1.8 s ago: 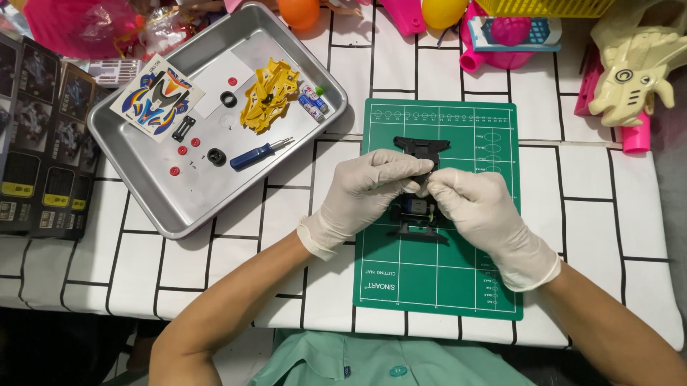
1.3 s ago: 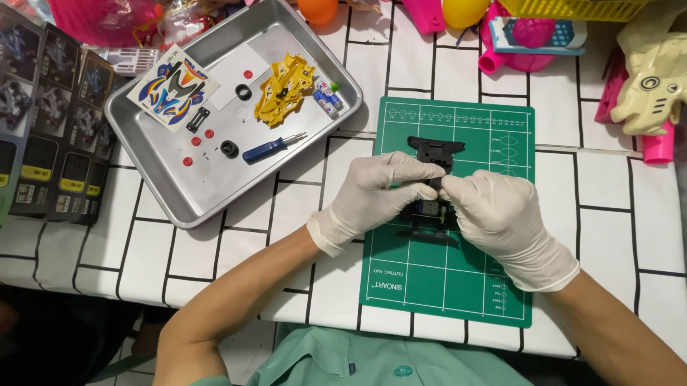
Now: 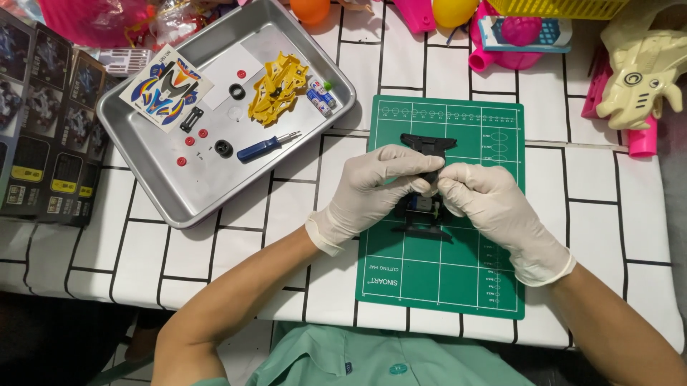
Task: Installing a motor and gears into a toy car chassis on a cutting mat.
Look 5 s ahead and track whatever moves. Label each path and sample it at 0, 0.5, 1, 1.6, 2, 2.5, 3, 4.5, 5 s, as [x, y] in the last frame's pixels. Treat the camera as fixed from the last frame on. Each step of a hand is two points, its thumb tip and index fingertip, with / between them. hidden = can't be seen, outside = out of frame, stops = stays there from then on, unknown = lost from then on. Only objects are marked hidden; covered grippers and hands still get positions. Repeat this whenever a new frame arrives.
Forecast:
small black wheel: [433, 178] [432, 177] [433, 169] [455, 151] [451, 158] [447, 158] [431, 170] [429, 177] [430, 179]
black rubber tire ring: [237, 91] [237, 91] [237, 91] [237, 90] [232, 90] [341, 96] [414, 161] [425, 177] [425, 178]
left hand: [432, 180]/[437, 153] [431, 186]/[431, 156] [423, 183]/[427, 143] [231, 93]/[237, 76] [228, 94]/[230, 83] [357, 108]/[356, 75] [422, 172]/[425, 137] [427, 189]/[434, 158] [424, 186]/[432, 158]
right hand: [441, 184]/[433, 196] [435, 179]/[433, 192] [437, 175]/[433, 177] [459, 161]/[449, 159] [453, 163]/[446, 166] [444, 161]/[438, 164] [433, 176]/[431, 182] [439, 184]/[430, 186] [436, 187]/[429, 188]

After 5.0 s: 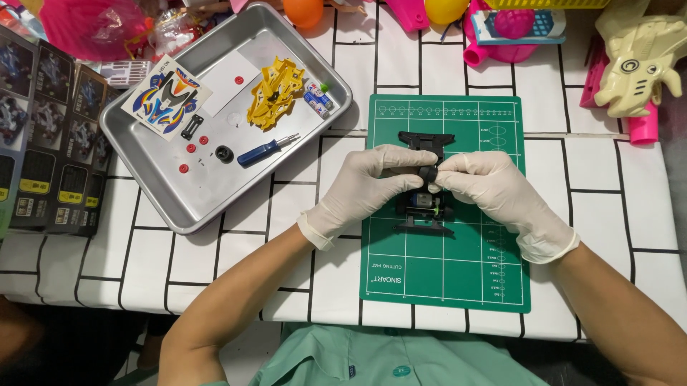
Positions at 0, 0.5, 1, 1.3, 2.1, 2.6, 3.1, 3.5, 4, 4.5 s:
left hand: [426, 181]/[433, 153] [427, 186]/[431, 155] [428, 186]/[432, 157] [429, 187]/[431, 155] [430, 187]/[433, 156] [430, 187]/[431, 153] [428, 188]/[433, 158] [431, 189]/[431, 156] stops

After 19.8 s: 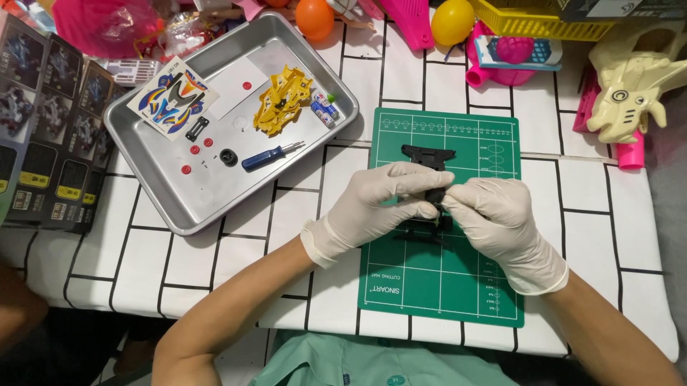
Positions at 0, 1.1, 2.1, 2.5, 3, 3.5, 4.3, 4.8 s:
left hand: [436, 210]/[444, 170] [437, 208]/[439, 174] [437, 198]/[443, 171] [436, 197]/[438, 176] [438, 197]/[438, 189] [438, 201]/[437, 191] [434, 194]/[437, 170] [434, 197]/[435, 165]

